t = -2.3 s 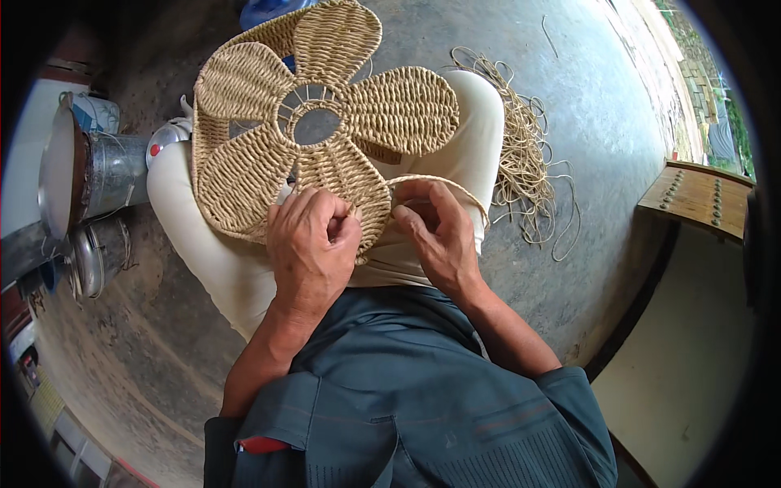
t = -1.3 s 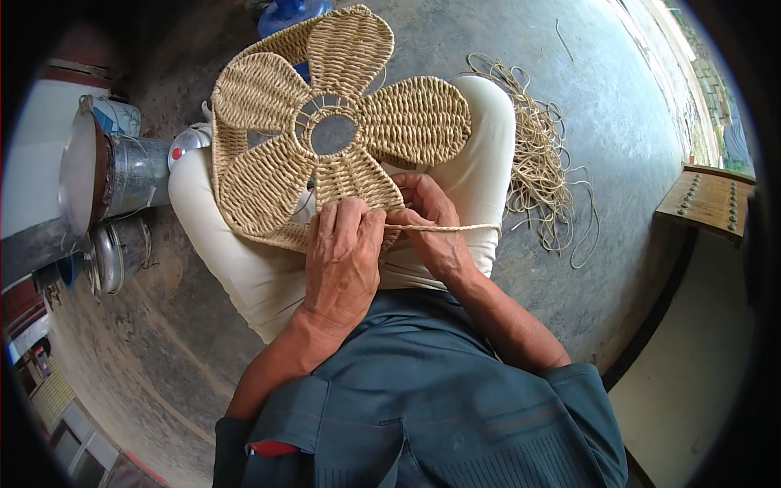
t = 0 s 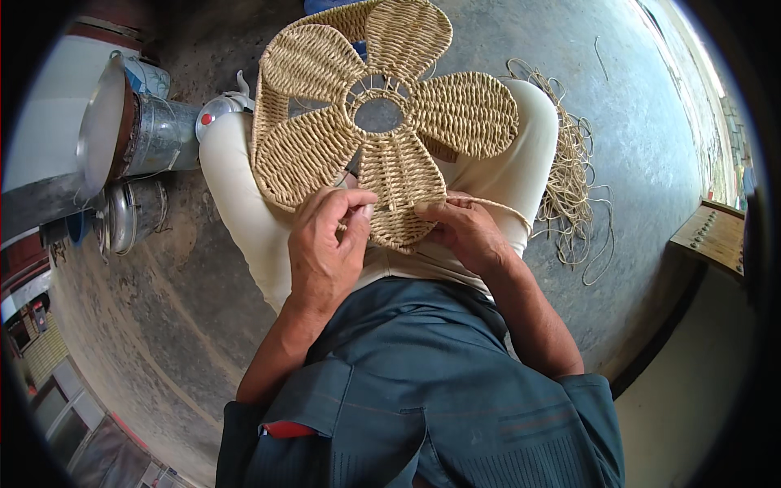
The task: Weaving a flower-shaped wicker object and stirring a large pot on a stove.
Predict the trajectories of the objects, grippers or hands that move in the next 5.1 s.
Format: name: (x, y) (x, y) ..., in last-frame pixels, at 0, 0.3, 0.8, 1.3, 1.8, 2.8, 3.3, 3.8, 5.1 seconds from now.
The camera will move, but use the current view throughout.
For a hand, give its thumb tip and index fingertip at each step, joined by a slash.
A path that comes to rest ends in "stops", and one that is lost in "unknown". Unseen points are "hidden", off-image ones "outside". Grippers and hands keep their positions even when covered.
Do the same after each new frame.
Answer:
flower-shaped woven wicker basket: (381, 137) (380, 137) (378, 136) (376, 140) (364, 144) (382, 139) stops
strand of straw cord: (488, 203) (491, 203) (493, 202) (490, 205) (491, 209) (469, 207) (474, 208) (314, 211) (346, 221)
left hand: (362, 208)/(368, 197) (388, 211)/(392, 204) (391, 204)/(392, 198) (385, 204)/(389, 197) (380, 214)/(384, 210) (361, 195)/(366, 198) (389, 206)/(379, 196) (183, 207)/(195, 201) (324, 231)/(320, 240)
right hand: (424, 202)/(409, 200) (424, 203)/(409, 205) (419, 203)/(407, 205) (416, 210)/(403, 213) (401, 213)/(389, 213) (417, 207)/(406, 192) (418, 210)/(406, 192) (418, 209)/(406, 190) (403, 234)/(388, 213)

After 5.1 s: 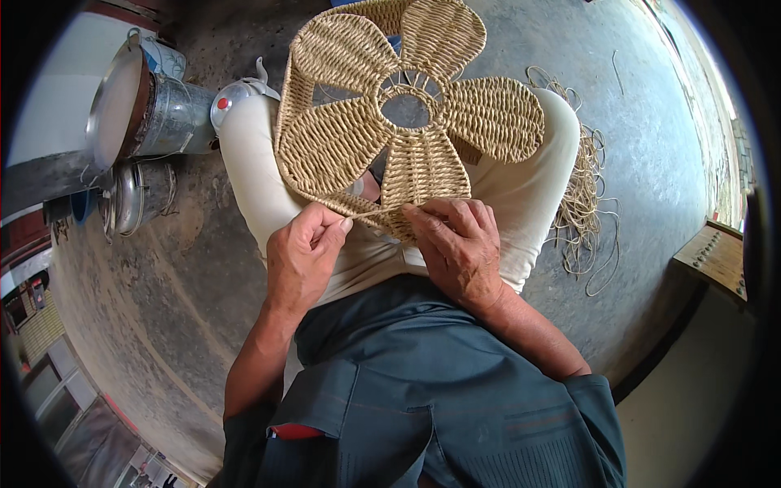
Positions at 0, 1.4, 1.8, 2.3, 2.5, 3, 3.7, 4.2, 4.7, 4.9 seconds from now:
strand of straw cord: (366, 215) (401, 222) (406, 230) (286, 226) (254, 242) (240, 252) (393, 171) (412, 162) (454, 132) (468, 133)
left hand: (344, 223)/(338, 232) (399, 203)/(400, 201) (402, 214)/(389, 188) (183, 221)/(183, 234) (128, 262)/(131, 274) (67, 286)/(73, 276) (351, 213)/(353, 202) (382, 217)/(396, 202) (384, 223)/(399, 208) (388, 219)/(404, 201)
right hand: (423, 232)/(410, 209) (420, 229)/(420, 211) (422, 230)/(426, 216) (414, 230)/(415, 213) (415, 231)/(418, 214) (460, 217)/(479, 181) (432, 220)/(413, 193) (431, 219)/(411, 190) (428, 220)/(408, 196) (429, 223)/(409, 197)

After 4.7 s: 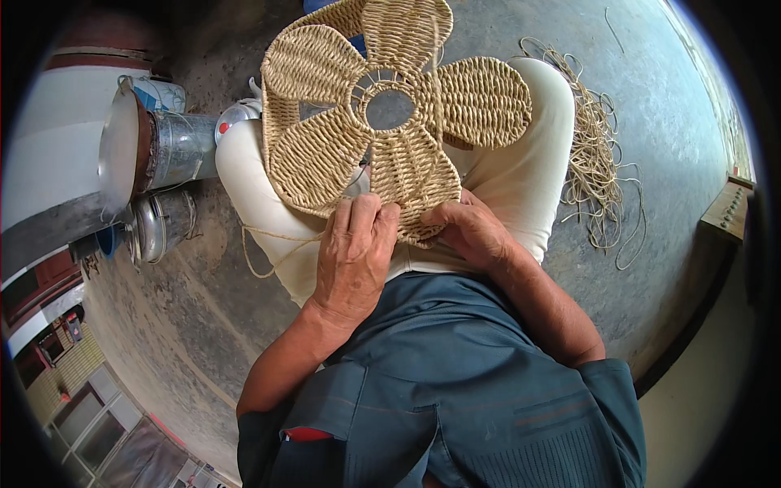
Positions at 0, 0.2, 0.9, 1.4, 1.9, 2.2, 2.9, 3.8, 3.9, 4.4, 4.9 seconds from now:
flower-shaped woven wicker basket: (393, 134) (392, 134) (391, 134) (391, 134) (388, 135) (387, 135) (387, 130) (366, 134) (366, 134) (365, 135) (387, 126)
strand of straw cord: (437, 122) (452, 121) (265, 221) (274, 224) (276, 223) (278, 222) (248, 255) (243, 240) (245, 239) (239, 241) (288, 210)
left hand: (381, 225)/(393, 208) (384, 220)/(397, 201) (388, 212)/(388, 200) (408, 213)/(410, 202) (398, 216)/(403, 207) (396, 219)/(404, 208) (402, 206)/(408, 196) (392, 207)/(394, 208) (393, 206)/(395, 208) (392, 206)/(397, 202) (430, 209)/(433, 197)
right hand: (427, 215)/(406, 193) (428, 219)/(406, 195) (422, 217)/(401, 195) (427, 215)/(414, 182) (427, 209)/(412, 182) (422, 205)/(407, 191) (420, 201)/(409, 194) (406, 194)/(397, 186) (406, 196)/(398, 187) (405, 212)/(392, 190) (448, 216)/(464, 182)

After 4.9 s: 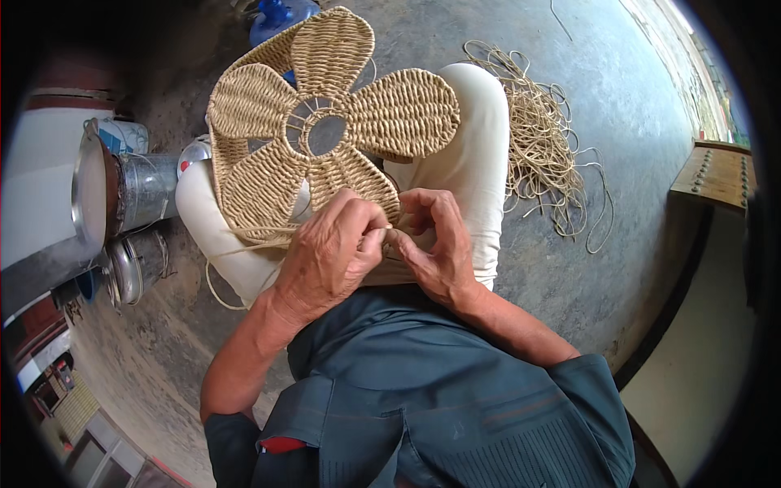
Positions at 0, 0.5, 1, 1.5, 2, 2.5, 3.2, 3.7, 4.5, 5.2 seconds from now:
strand of straw cord: (244, 249) (442, 177) (508, 220) (390, 223) (394, 207) (392, 204) (405, 207) (406, 198) (501, 206) (467, 182)
left hand: (373, 233)/(373, 222) (247, 184)/(251, 181) (284, 228)/(284, 228) (321, 240)/(319, 243) (323, 243)/(317, 232) (315, 247)/(304, 231) (312, 236)/(309, 237) (315, 237)/(309, 227) (328, 225)/(316, 226) (241, 236)/(239, 236)
right hand: (395, 235)/(406, 201) (523, 144)/(512, 159) (636, 174)/(647, 170) (410, 224)/(418, 203) (402, 200)/(420, 199) (397, 192)/(407, 188) (412, 189)/(432, 188) (418, 187)/(438, 186) (428, 189)/(437, 189) (413, 200)/(415, 192)

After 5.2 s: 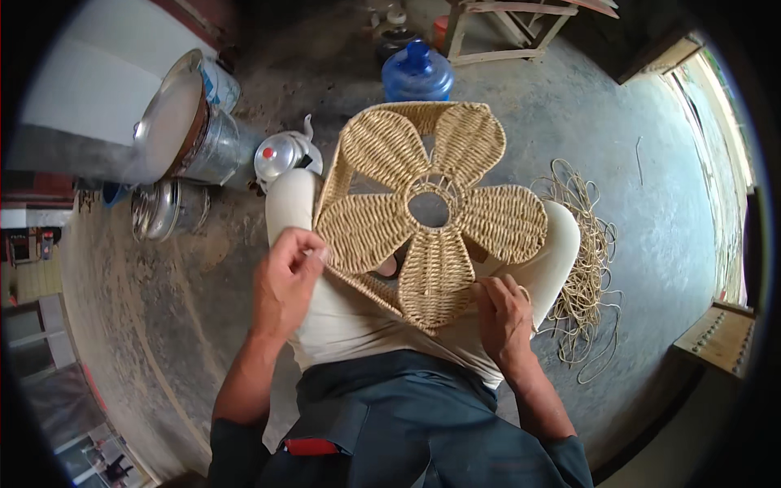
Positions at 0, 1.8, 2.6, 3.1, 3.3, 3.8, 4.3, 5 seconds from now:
strand of straw cord: (525, 293) hidden (470, 286) (460, 287) (460, 286) (463, 286) (463, 285) (472, 270)
orange-handled scissors: hidden hidden (381, 294) (398, 295) (402, 293) (410, 291) (416, 290) (397, 272)
left hand: (319, 252)/(317, 251) (310, 308)/(316, 309) (337, 305)/(352, 290) (352, 306)/(373, 285) (353, 305)/(375, 282) (364, 295)/(382, 277) (369, 290)/(382, 279) (399, 285)/(397, 278)
right hand: (477, 290)/(480, 284) (498, 286)/(495, 285) (486, 289)/(486, 296) (485, 290)/(482, 302) (485, 290)/(482, 302) (487, 288)/(484, 303) (486, 287)/(482, 302) (475, 284)/(474, 279)

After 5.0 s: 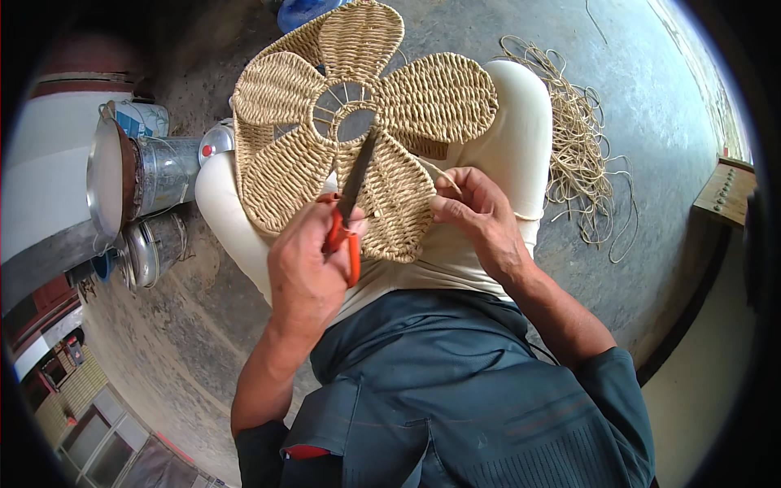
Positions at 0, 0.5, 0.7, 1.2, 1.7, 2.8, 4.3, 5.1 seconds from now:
strand of straw cord: (445, 177) (510, 221) stops
orange-handled scissors: (344, 210) (393, 186) (395, 186) (400, 184) (413, 183) (294, 214) (392, 227) (318, 207)
left hand: (352, 223)/(347, 216) (385, 204)/(369, 195) (385, 202)/(370, 194) (387, 205)/(374, 193) (397, 202)/(384, 188) (325, 217)/(315, 221) (365, 227)/(364, 219) (345, 213)/(344, 207)
right hand: (441, 190)/(442, 185) (421, 198)/(422, 184) (419, 198)/(427, 181) (419, 204)/(431, 191) (421, 208)/(429, 192) (390, 215)/(380, 203) (395, 224)/(385, 212) (383, 211)/(381, 199)

